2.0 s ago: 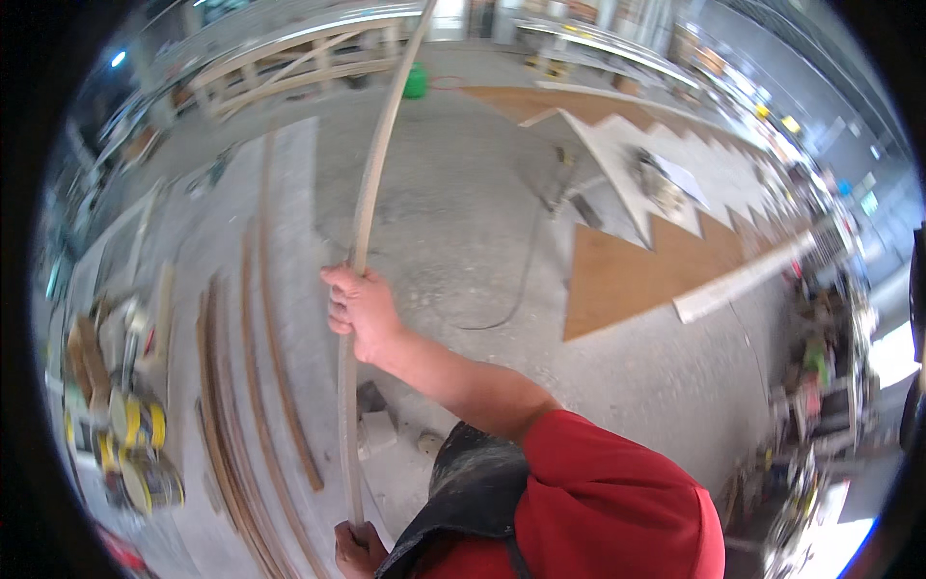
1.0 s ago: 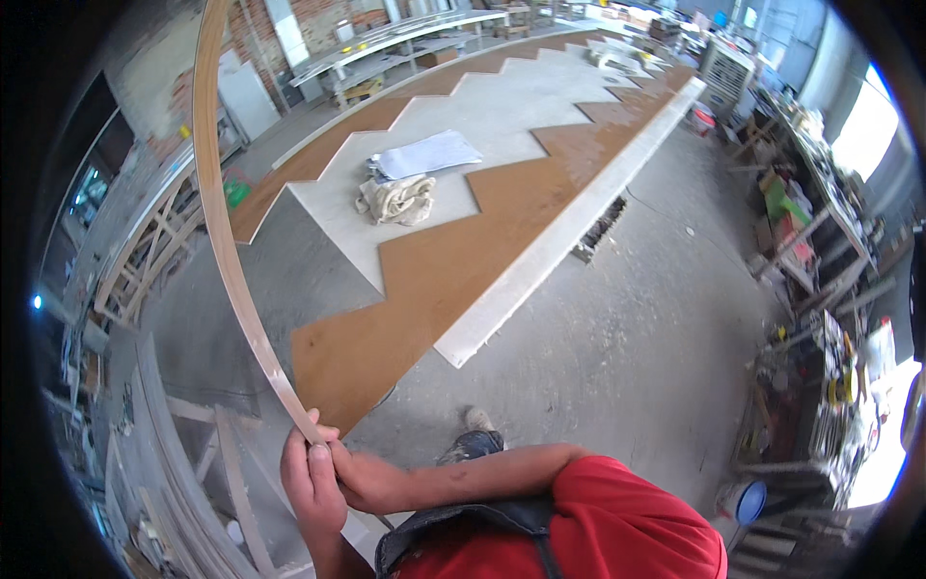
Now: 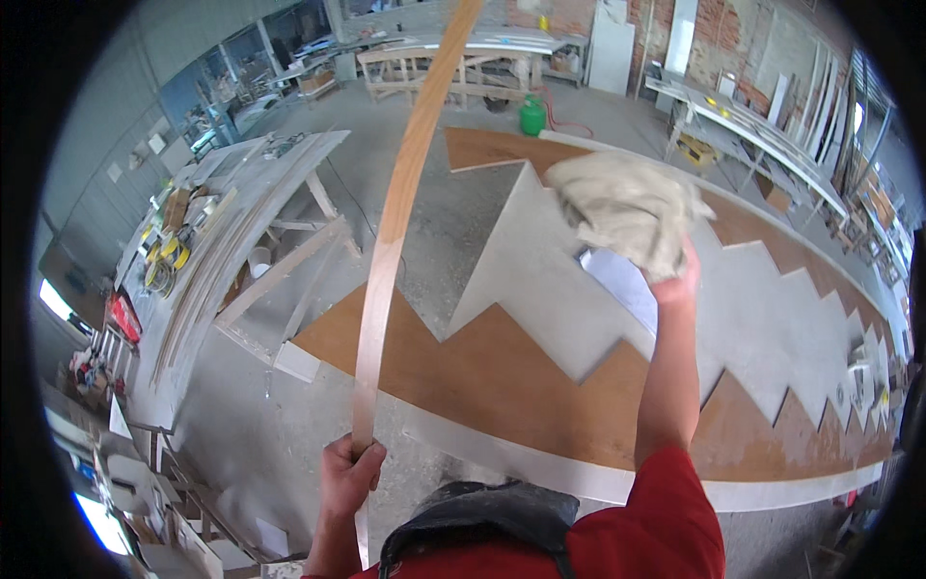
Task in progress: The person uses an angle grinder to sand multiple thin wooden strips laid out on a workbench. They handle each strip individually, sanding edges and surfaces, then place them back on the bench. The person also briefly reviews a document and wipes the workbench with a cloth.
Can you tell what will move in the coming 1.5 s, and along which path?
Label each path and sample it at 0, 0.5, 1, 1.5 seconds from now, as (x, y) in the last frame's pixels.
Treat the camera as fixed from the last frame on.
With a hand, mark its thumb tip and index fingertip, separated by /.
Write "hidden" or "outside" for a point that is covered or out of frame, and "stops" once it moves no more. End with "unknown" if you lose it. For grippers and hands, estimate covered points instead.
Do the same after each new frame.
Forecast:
long thin wooden strip: (389, 243) (464, 229) (735, 558) (615, 537)
crumpled beige cloth: (631, 207) (461, 392) (581, 526) hidden
left hand: (379, 446)/(377, 459) (417, 428)/(412, 419) (481, 566)/(482, 545) (382, 517)/(368, 513)
right hand: (675, 236)/(659, 217) (468, 408)/(509, 328) (600, 549)/(635, 491) unknown

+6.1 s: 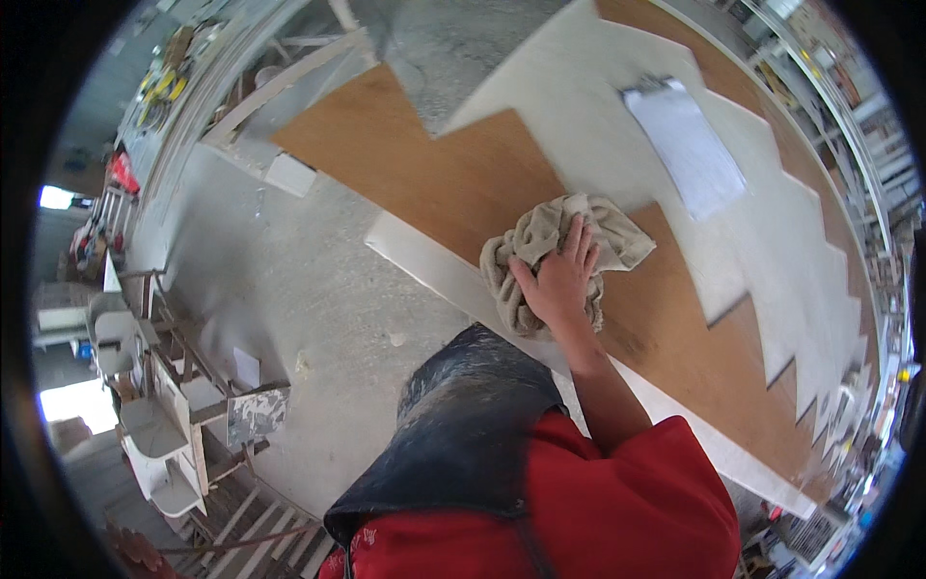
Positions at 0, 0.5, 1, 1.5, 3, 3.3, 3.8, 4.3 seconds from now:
long thin wooden strip: (239, 544) (158, 363) hidden hidden hidden hidden hidden hidden
crumpled beige cloth: (557, 258) (403, 164) (243, 154) (401, 121) (794, 442) (801, 461) (813, 476) (819, 489)
right hand: (509, 259)/(539, 233) (367, 167)/(387, 153) (246, 139)/(252, 139) (393, 104)/(409, 91) (790, 444)/(797, 443) (801, 461)/(807, 462) (812, 477)/(816, 477) (821, 488)/(822, 492)

